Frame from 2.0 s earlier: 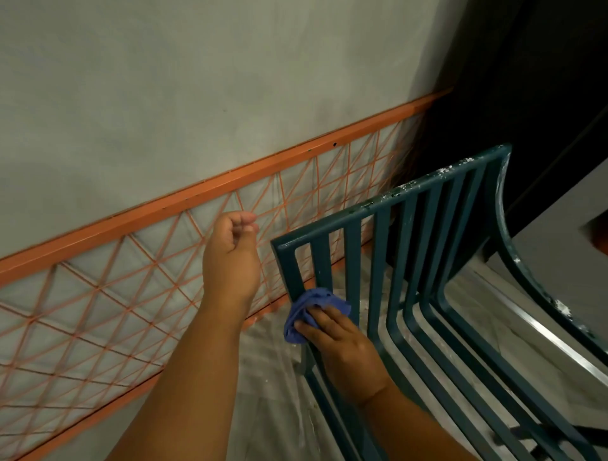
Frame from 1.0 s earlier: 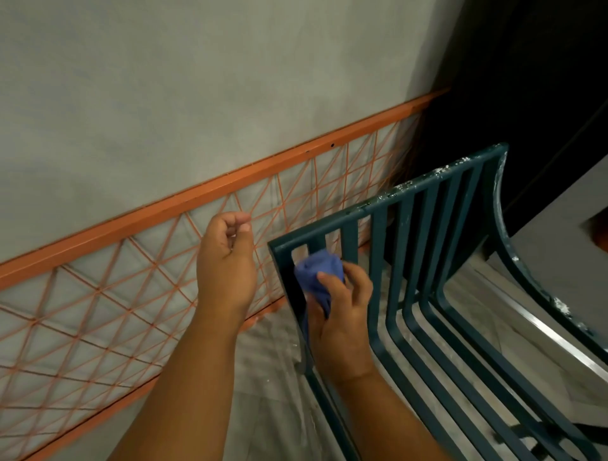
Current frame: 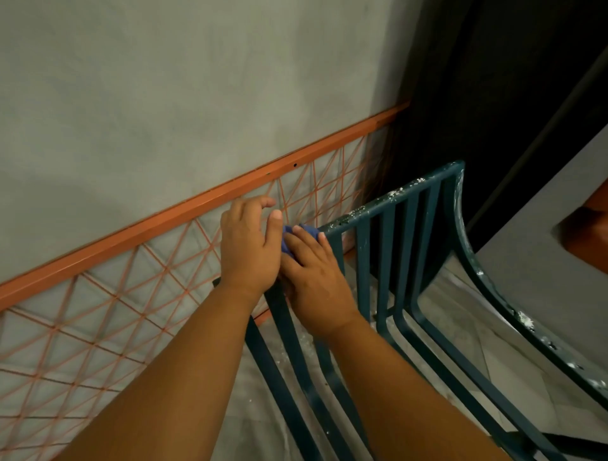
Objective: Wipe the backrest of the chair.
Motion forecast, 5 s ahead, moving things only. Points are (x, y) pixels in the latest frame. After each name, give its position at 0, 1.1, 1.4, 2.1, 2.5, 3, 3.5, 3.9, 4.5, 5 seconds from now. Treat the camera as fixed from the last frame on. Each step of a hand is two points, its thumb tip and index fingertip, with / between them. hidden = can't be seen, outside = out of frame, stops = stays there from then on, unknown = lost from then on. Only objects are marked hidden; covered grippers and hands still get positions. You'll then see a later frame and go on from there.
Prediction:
blue cloth: (299, 238) (296, 240) (295, 241) (319, 236) (374, 196) (364, 198) (376, 189) (384, 185) (364, 205) (369, 201)
left hand: (276, 209)/(276, 201) (263, 204)/(276, 198) (264, 207)/(278, 201) (276, 207)/(282, 205) (346, 180)/(346, 174) (334, 178)/(336, 177) (338, 178)/(339, 179) stops
right hand: (278, 271)/(268, 245) (279, 231)/(288, 239) (291, 255)/(285, 232) (322, 240)/(317, 222) (334, 222)/(330, 198) (345, 219)/(342, 197) (344, 207)/(339, 193) (350, 200)/(345, 190) (342, 238)/(344, 208) (340, 222)/(352, 196)

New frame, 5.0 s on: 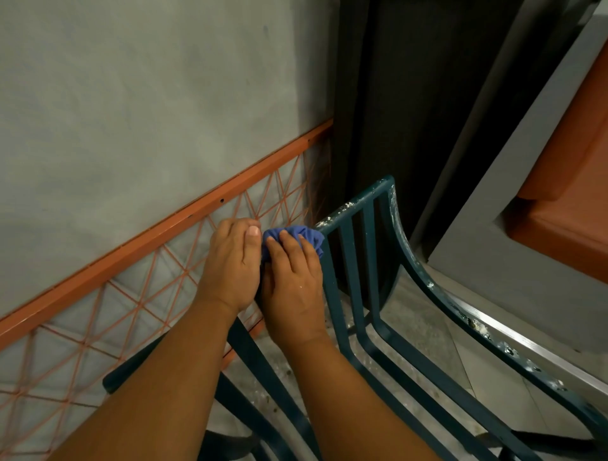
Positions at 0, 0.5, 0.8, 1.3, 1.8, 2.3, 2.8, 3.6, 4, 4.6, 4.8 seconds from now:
blue cloth: (293, 240) (321, 296) (289, 287) (324, 282) (318, 294) (310, 267) (259, 342) (255, 367) (277, 320) (316, 201) (342, 204)
left hand: (251, 226)/(260, 225) (249, 224)/(261, 226) (249, 225)/(259, 227) (251, 225)/(262, 227) (254, 227)/(264, 228) (247, 224)/(264, 226) (240, 264)/(246, 254) (234, 266)/(240, 254) (274, 223)/(283, 217) (280, 214)/(281, 205) (284, 216)/(283, 207)
right hand: (263, 270)/(273, 238) (342, 279)/(344, 272) (289, 291)/(308, 267) (332, 276)/(350, 262) (327, 283)/(331, 282) (318, 260)/(334, 249) (256, 347)/(272, 315) (275, 356)/(275, 333) (273, 329)/(288, 301) (302, 225)/(303, 199) (295, 222)/(298, 227)

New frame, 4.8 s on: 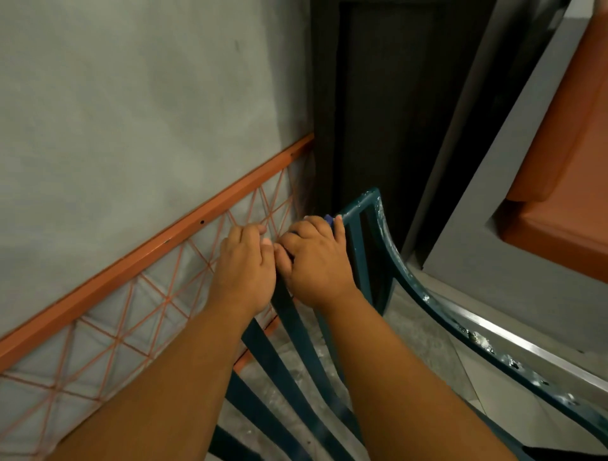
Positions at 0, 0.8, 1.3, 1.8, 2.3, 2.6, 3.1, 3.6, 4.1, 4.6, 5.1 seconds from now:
blue cloth: (325, 221) (342, 208) (326, 213) (314, 222) (335, 204) (318, 243) (328, 316) (322, 300) (340, 243) (352, 228) (372, 260)
left hand: (264, 238)/(263, 228) (269, 240)/(267, 235) (267, 241)/(266, 235) (269, 239)/(268, 234) (269, 240)/(269, 233) (268, 240)/(268, 235) (271, 239)/(271, 235) (271, 241)/(270, 236) (277, 243)/(273, 234) (279, 243)/(273, 236) (276, 242)/(273, 227)
right hand: (276, 244)/(280, 248) (298, 230)/(297, 232) (299, 241)/(296, 238) (310, 242)/(303, 231) (316, 224)/(311, 219) (300, 281)/(305, 245) (320, 322)/(334, 303) (319, 311)/(325, 291) (328, 256)/(345, 233) (349, 238)/(362, 215) (388, 237)/(378, 237)

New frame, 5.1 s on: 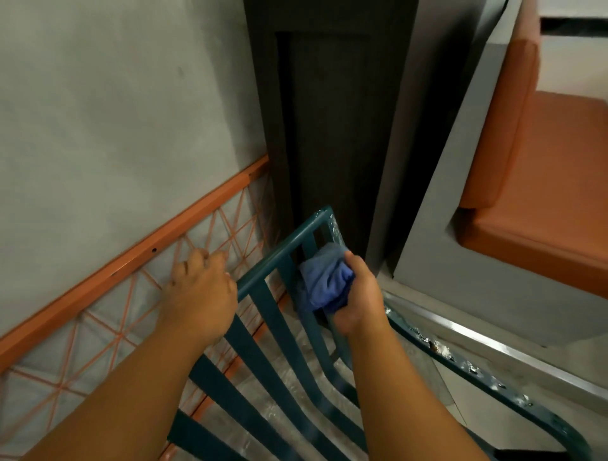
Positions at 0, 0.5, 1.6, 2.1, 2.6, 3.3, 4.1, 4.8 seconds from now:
blue cloth: (326, 279) (311, 205) (299, 218) (322, 201) (331, 212) (345, 249) (330, 241) (341, 224)
left hand: (225, 269)/(223, 252) (265, 230)/(262, 207) (269, 248)/(268, 203) (266, 248)/(267, 206) (277, 232)/(281, 211) (294, 240)/(298, 219) stops
right hand: (339, 255)/(331, 256) (293, 223)/(287, 214) (299, 213)/(295, 218) (319, 211)/(322, 193) (317, 226)/(329, 201) (351, 242)/(346, 243) (319, 262)/(328, 235) (347, 229)/(357, 211)

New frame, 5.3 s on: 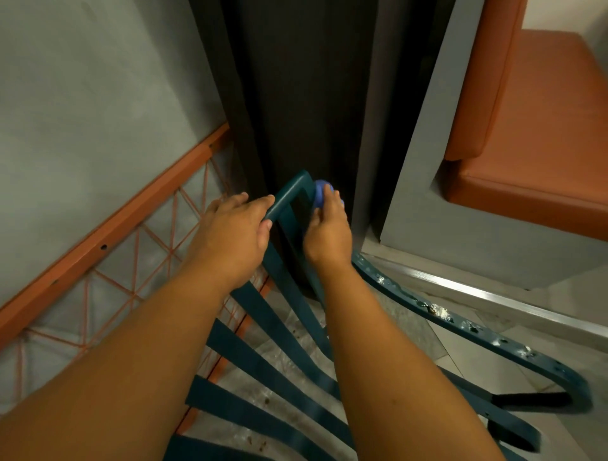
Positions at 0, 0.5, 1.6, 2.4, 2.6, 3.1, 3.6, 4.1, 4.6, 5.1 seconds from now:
blue cloth: (322, 194) (335, 225) (330, 208) (329, 223) (356, 271) (355, 257) (353, 243) (343, 226) (336, 232) (346, 237)
left hand: (266, 219)/(268, 192) (266, 218)/(266, 193) (266, 220)/(267, 194) (266, 219)/(268, 193) (267, 220)/(268, 194) (266, 221)/(268, 196) (266, 221)/(267, 196) (266, 221)/(267, 196) (267, 224)/(268, 199) (314, 224)/(333, 177)
right hand: (319, 212)/(327, 187) (321, 247)/(332, 213) (327, 226)/(331, 201) (320, 226)/(334, 206) (343, 224)/(343, 236) (328, 210)/(330, 213) (342, 259)/(352, 233) (334, 238)/(341, 220) (326, 249)/(344, 218) (344, 258)/(348, 225)

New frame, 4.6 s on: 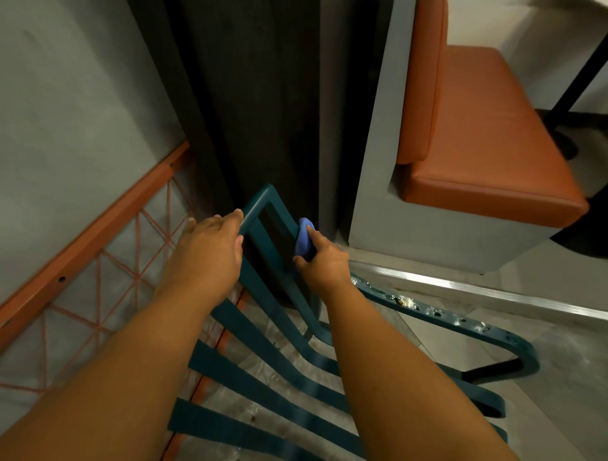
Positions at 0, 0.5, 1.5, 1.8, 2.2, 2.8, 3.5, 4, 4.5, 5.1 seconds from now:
blue cloth: (305, 239) (315, 243) (351, 268) (353, 273) (351, 271) (386, 272) (370, 281) (401, 295) (389, 289) (364, 279)
left hand: (237, 237)/(235, 213) (283, 233)/(296, 187) (269, 247)/(298, 207) (267, 249)/(296, 208) (260, 247)/(296, 207) (315, 291)/(335, 255) (325, 299)/(333, 257) (317, 305)/(335, 258) (315, 305)/(334, 258) (325, 300)/(336, 258)
right hand: (297, 256)/(311, 225) (314, 263)/(315, 231) (345, 292)/(345, 257) (342, 297)/(344, 258) (340, 293)/(342, 251) (381, 283)/(385, 259) (366, 303)/(363, 264) (391, 303)/(397, 276) (387, 296)/(393, 285) (360, 303)/(361, 266)

